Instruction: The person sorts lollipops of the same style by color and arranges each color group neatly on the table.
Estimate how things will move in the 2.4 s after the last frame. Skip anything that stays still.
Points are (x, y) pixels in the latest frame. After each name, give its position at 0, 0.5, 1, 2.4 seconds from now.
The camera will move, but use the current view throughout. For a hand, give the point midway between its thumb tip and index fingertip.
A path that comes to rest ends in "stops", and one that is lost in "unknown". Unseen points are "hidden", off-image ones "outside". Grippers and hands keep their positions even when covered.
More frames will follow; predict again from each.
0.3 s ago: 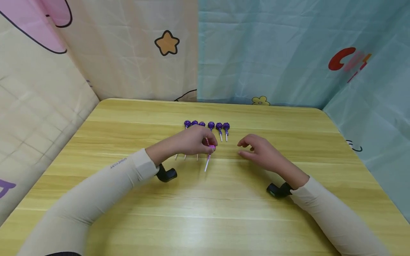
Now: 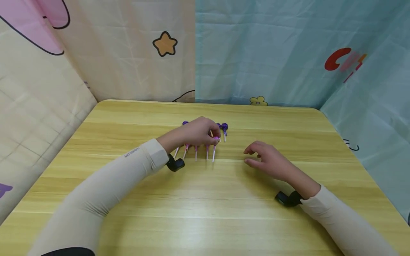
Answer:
pink lollipop: (215, 146) (219, 146) (220, 149) (224, 146)
right hand: (244, 158) (252, 161) (255, 159) (260, 159)

